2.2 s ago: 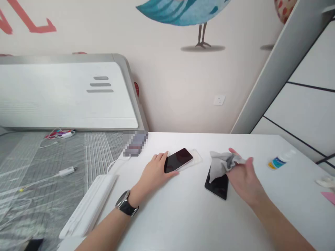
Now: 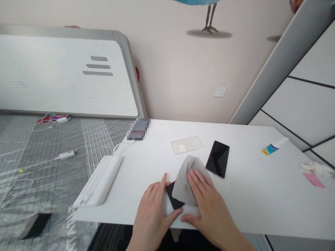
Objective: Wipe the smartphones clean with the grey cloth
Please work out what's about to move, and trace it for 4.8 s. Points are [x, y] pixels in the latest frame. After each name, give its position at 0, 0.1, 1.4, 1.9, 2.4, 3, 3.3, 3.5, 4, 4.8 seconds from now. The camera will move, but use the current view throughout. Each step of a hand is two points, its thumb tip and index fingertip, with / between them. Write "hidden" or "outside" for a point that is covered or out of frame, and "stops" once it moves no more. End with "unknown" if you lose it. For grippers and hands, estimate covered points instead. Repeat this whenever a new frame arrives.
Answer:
lilac smartphone with black screen: [184, 190] [189, 186] [190, 185] [188, 184] [191, 183] [190, 187] [190, 183] [188, 187] [190, 182] [190, 185]
grey cloth: [189, 181] [184, 187] [180, 187] [184, 190] [184, 190] [187, 190] [185, 192] [197, 181] [185, 190] [192, 191]
left hand: [172, 205]/[167, 174] [172, 205]/[167, 174] [171, 206]/[168, 173] [169, 206]/[169, 172] [168, 202]/[169, 174] [173, 209]/[168, 173] [164, 205]/[168, 173] [168, 205]/[168, 173] [167, 207]/[167, 173] [174, 207]/[170, 173]
right hand: [177, 228]/[183, 180] [174, 243]/[179, 185] [173, 225]/[174, 185] unknown

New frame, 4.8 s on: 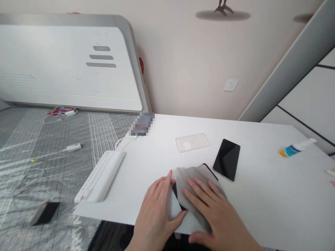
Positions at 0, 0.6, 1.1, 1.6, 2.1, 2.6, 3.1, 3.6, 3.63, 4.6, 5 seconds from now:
lilac smartphone with black screen: [195, 187] [194, 185] [192, 187] [190, 186] [192, 184] [192, 181] [185, 183] [181, 186] [181, 185] [198, 147] [197, 147]
grey cloth: [198, 194] [213, 184] [213, 184] [180, 202] [183, 194] [204, 168] [174, 202] [166, 204] [173, 197] [201, 148] [198, 148]
left hand: [177, 209]/[174, 173] [179, 205]/[175, 175] [177, 202]/[179, 181] [175, 211]/[185, 198] [175, 203]/[183, 199] [180, 201]/[183, 191] [176, 203]/[179, 198] [170, 199]/[171, 208] [170, 199]/[171, 208] [190, 144]/[189, 150] [189, 142]/[187, 151]
right hand: [189, 238]/[185, 191] [201, 204]/[200, 178] [200, 200]/[203, 174] [177, 223]/[172, 191] [173, 222]/[178, 176] [176, 204]/[188, 168] [168, 216]/[168, 178] [161, 217]/[161, 179] [162, 213]/[165, 173] [197, 150]/[192, 132] [201, 159]/[192, 137]

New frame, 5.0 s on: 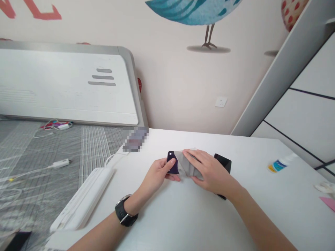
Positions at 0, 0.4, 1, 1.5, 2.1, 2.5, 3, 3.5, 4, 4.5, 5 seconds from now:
lilac smartphone with black screen: [187, 163] [186, 167] [184, 169] [188, 166] [192, 171] [191, 172] [190, 173] [193, 176] [193, 175] [190, 173] [189, 173]
grey cloth: [189, 164] [189, 168] [185, 169] [194, 162] [198, 165] [193, 168] [190, 171] [183, 181] [183, 177] [190, 171] [199, 165]
left hand: [179, 159]/[178, 167] [170, 154]/[184, 167] [163, 156]/[175, 183] [182, 166]/[181, 188] [191, 187]/[193, 195] [191, 186]/[193, 194] [173, 166]/[185, 165] [181, 175]/[190, 187] [186, 181]/[190, 190] [182, 180]/[184, 189] [179, 181]/[182, 187]
right hand: [193, 175]/[183, 154] [190, 177]/[182, 155] [182, 177]/[180, 155] [190, 166]/[183, 153] [193, 164]/[185, 159] [188, 172]/[181, 160] [187, 194]/[184, 154] [173, 202]/[176, 164] [190, 176]/[181, 169] [192, 171]/[183, 162] [197, 167]/[189, 157]

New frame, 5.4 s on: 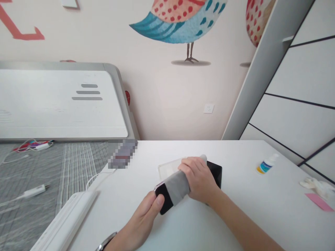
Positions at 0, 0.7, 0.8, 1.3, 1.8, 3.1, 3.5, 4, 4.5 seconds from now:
lilac smartphone with black screen: [177, 188] [190, 170] [188, 173] [179, 176] [179, 180] [183, 177] [186, 180] [191, 187] [182, 179]
grey cloth: [184, 181] [176, 184] [176, 185] [187, 170] [204, 159] [180, 176] [181, 181] [189, 200] [201, 179]
left hand: [162, 196]/[169, 204] [173, 198]/[175, 176] [172, 194]/[173, 177] [170, 181]/[171, 185] [169, 182]/[176, 178] [172, 189]/[179, 187] [170, 193]/[178, 193] [174, 192]/[184, 187] [170, 178]/[170, 178]
right hand: [184, 181]/[173, 173] [179, 180]/[172, 171] [181, 177]/[172, 177] [198, 154]/[183, 156] [195, 163]/[195, 151] [173, 188]/[163, 167] [172, 190]/[166, 174] [189, 185]/[190, 187] [200, 160]/[188, 155]

